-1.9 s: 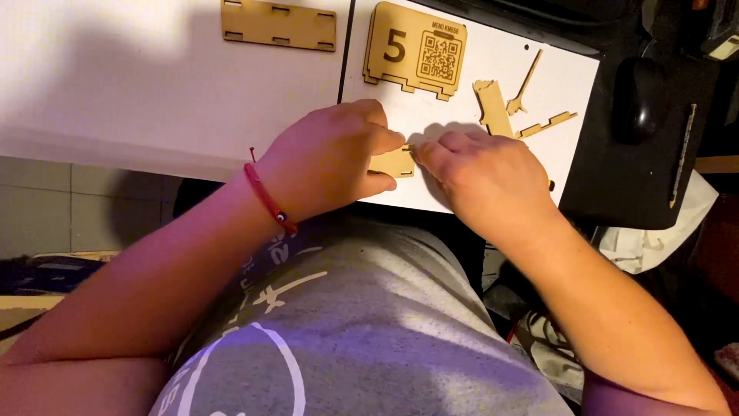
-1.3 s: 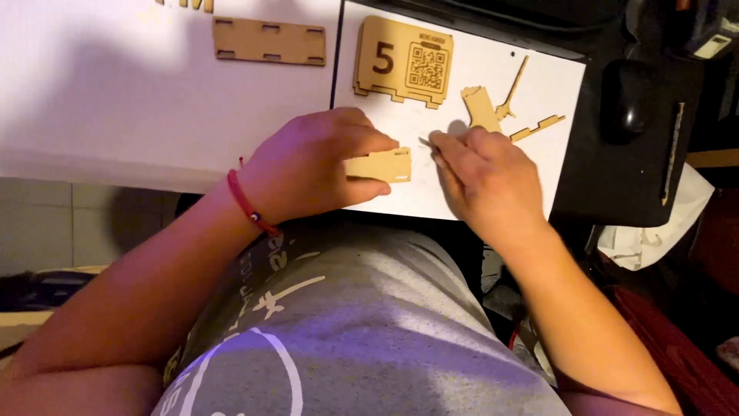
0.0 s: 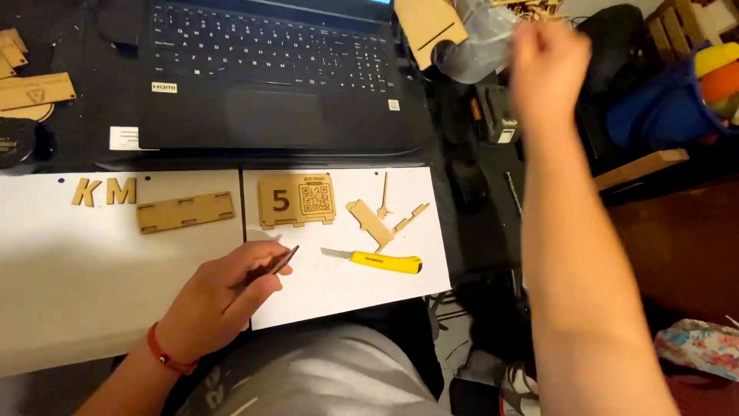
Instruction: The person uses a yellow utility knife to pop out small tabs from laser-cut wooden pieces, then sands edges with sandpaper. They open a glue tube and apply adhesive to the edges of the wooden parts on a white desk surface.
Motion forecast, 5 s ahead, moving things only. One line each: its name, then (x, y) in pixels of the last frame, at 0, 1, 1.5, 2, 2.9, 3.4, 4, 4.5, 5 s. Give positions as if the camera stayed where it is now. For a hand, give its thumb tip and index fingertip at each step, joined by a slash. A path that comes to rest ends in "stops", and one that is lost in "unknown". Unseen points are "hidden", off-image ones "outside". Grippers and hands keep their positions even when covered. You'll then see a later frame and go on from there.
slotted rectangular wooden plate: (275, 267) (296, 313) (366, 347) (385, 352) (378, 338) (334, 287) (372, 367) stops
yellow utility knife: (375, 260) (378, 253) (412, 339) hidden hidden (387, 282) hidden hidden hidden
left hand: (274, 274)/(286, 251) (301, 290)/(328, 301) (378, 330)/(362, 342) (391, 344)/(371, 343) (383, 322)/(359, 332) (324, 257)/(330, 279) (374, 334)/(372, 352) stops
right hand: (519, 31)/(512, 43) (380, 262)/(386, 246) (440, 390)/(388, 295) (425, 402)/(394, 319) (403, 379)/(404, 335) (391, 277)/(378, 264) outside/(386, 312) outside/(375, 327) (417, 411)/(382, 337)

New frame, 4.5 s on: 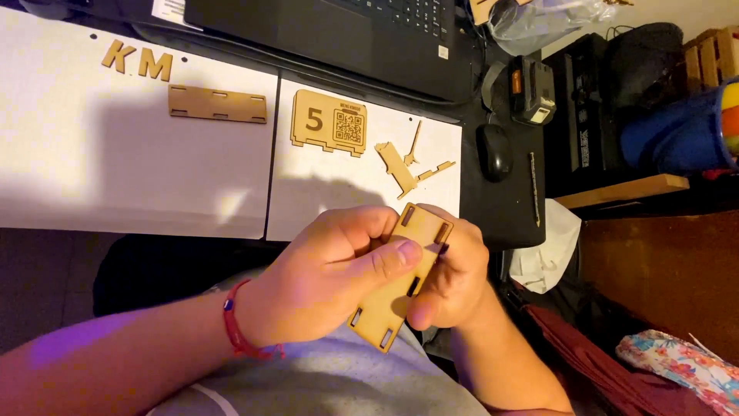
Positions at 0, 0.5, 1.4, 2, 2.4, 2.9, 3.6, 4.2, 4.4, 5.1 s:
slotted rectangular wooden plate: (401, 277) (402, 279) (387, 220) (393, 225) (390, 226) (385, 211) (413, 215) (434, 215) (429, 209) (428, 214)
yellow utility knife: hidden hidden (409, 278) (409, 292) (421, 286) (432, 281) (454, 269) (490, 272) (472, 273) (468, 272)
left hand: (413, 251)/(403, 272) (413, 252)/(403, 272) (382, 193)/(369, 216) (387, 200)/(380, 220) (385, 203)/(376, 224) (385, 201)/(382, 207) (404, 222)/(398, 199) (434, 214)/(421, 209) (431, 206)/(420, 203) (424, 224)/(410, 238)
right hand: (425, 324)/(405, 248) (453, 314)/(408, 261) (382, 302)/(397, 271) (395, 309)/(378, 275) (382, 313)/(374, 278) (402, 303)/(410, 267) (461, 248)/(454, 264) (471, 247)/(461, 259) (466, 245)/(457, 256) (449, 254)/(450, 266)

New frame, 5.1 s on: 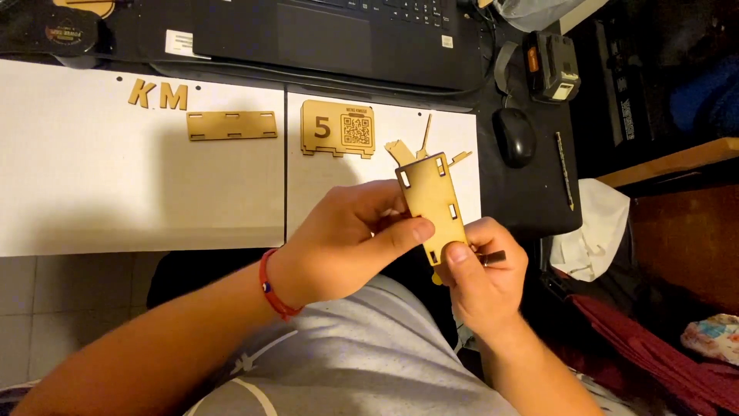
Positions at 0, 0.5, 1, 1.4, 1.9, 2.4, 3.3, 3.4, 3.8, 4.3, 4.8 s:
slotted rectangular wooden plate: (433, 209) (429, 214) (374, 245) (354, 226) (324, 194) (324, 192) (324, 192) (324, 192) (328, 191) (334, 190) (340, 200)
slotted rectangular wooden plate: (232, 125) (232, 125) (232, 125) (232, 125) (232, 125) (232, 125) (232, 125) (232, 125) (231, 128) (230, 137) (277, 170)
yellow utility knife: (464, 266) (456, 273) (431, 243) (416, 225) (454, 206) (481, 193) (498, 195) stops
wooden letter K: (142, 92) (142, 92) (142, 92) (142, 92) (142, 92) (136, 102) (94, 104) (89, 104) (70, 105) stops
wooden letter M: (173, 97) (173, 97) (173, 97) (173, 97) (173, 97) (167, 103) (93, 105) stops
left hand: (421, 220)/(411, 235) (414, 211)/(408, 207) (361, 227)/(363, 215) (318, 212)/(321, 201) (288, 185)/(282, 192) (108, 121)/(140, 96) (42, 129)/(96, 110) (50, 127)/(92, 116) (210, 151)/(208, 123) (211, 157)/(205, 127) (269, 175)/(269, 147)
right hand: (455, 248)/(461, 260) (449, 255)/(451, 266) (404, 262)/(415, 280) (393, 235)/(402, 220) (485, 199)/(466, 176) (485, 207)/(473, 182) (358, 220)/(339, 220) (350, 222)/(334, 221) (342, 206)/(336, 181) (356, 205)/(355, 167) (392, 169)/(399, 143)

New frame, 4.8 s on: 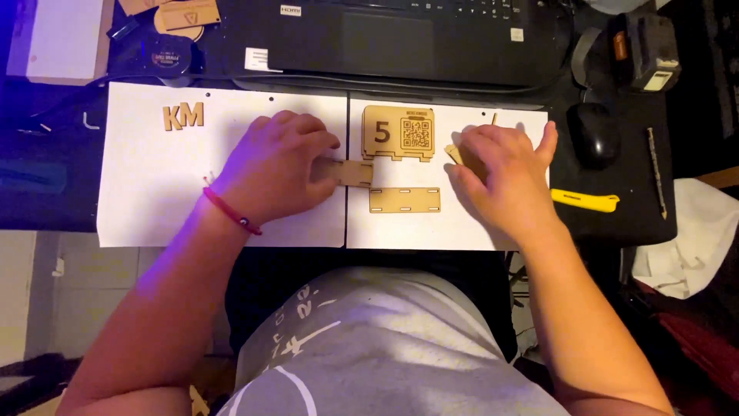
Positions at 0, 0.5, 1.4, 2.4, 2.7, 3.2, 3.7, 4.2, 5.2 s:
slotted rectangular wooden plate: (341, 172) (362, 176) (333, 171) (450, 175) (451, 164) (452, 162) (445, 199) (396, 193) (379, 244)
wooden number 5 QR signs: (398, 133) (399, 128) (272, 129) stops
left hand: (333, 177)/(333, 149) (361, 149)/(357, 136) (299, 180)/(298, 142) (399, 189)/(412, 187) (443, 188)/(427, 127) (455, 218)/(435, 114) (435, 198)/(417, 188) (404, 195)/(380, 159) (381, 243)/(376, 251)
right hand: (453, 171)/(462, 143) (440, 155)/(438, 137) (361, 187)/(365, 160) (495, 197)/(493, 168) (482, 215)/(474, 188) (475, 228)/(458, 210) (491, 223)/(480, 208) (538, 121)/(529, 120) (583, 70)/(577, 71)

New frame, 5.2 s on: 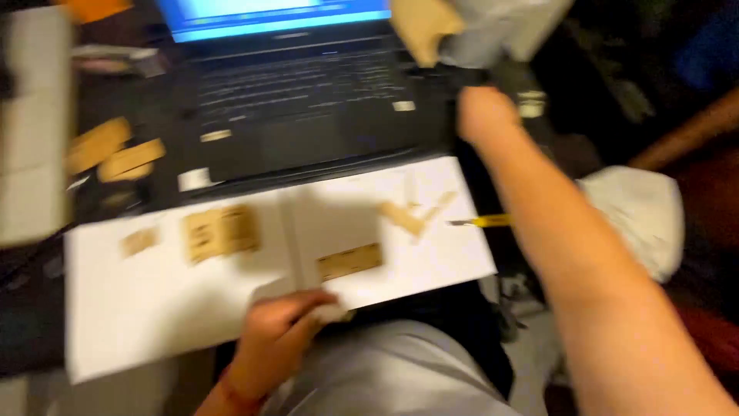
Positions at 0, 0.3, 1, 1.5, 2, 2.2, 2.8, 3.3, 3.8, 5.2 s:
slotted rectangular wooden plate: (331, 313) (318, 266) (422, 278) (411, 290) (411, 284) (409, 283) (403, 280) (421, 280) (443, 279) (443, 269)
dark gray sandpaper piece: hidden (484, 88) (453, 233) (428, 247) (416, 266) (415, 275) (419, 259) (424, 274) (510, 212) (448, 287)
left hand: (329, 312)/(329, 321) (315, 275)/(304, 296) (407, 258)/(428, 285) (410, 260)/(434, 264) (407, 256)/(428, 246) (418, 268)/(434, 290) (406, 254)/(423, 263) (418, 242)/(428, 295) (422, 251)/(443, 267) (438, 269)/(428, 265)
right hand: (472, 118)/(470, 119) (492, 100)/(492, 82) (449, 245)/(454, 257) (427, 286)/(416, 271) (423, 290)/(407, 277) (429, 302)/(409, 279) (432, 286)/(414, 269) (440, 293)/(414, 274) (497, 219)/(503, 214) (465, 267)/(472, 270)

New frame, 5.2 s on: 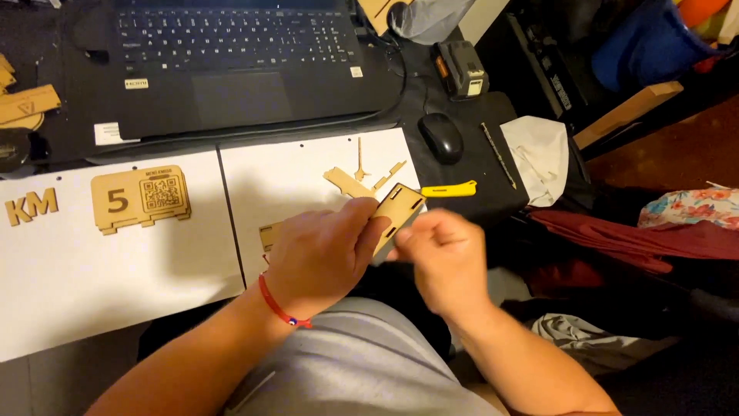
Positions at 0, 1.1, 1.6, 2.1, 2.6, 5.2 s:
slotted rectangular wooden plate: (386, 223) (387, 229) (397, 238) (407, 242) hidden (427, 260)
dark gray sandpaper piece: (390, 245) (446, 222) (420, 230) (433, 236) (421, 249) (482, 288)
left hand: (381, 222)/(371, 219) (400, 228)/(398, 219) (409, 239)/(406, 229) (412, 244)/(404, 239) (409, 246)/(407, 242) (411, 275)/(423, 241)
right hand: (407, 226)/(413, 227) (432, 228)/(434, 222) (425, 237)/(416, 226) (437, 236)/(433, 228) (427, 247)/(418, 235) (483, 280)/(489, 299)

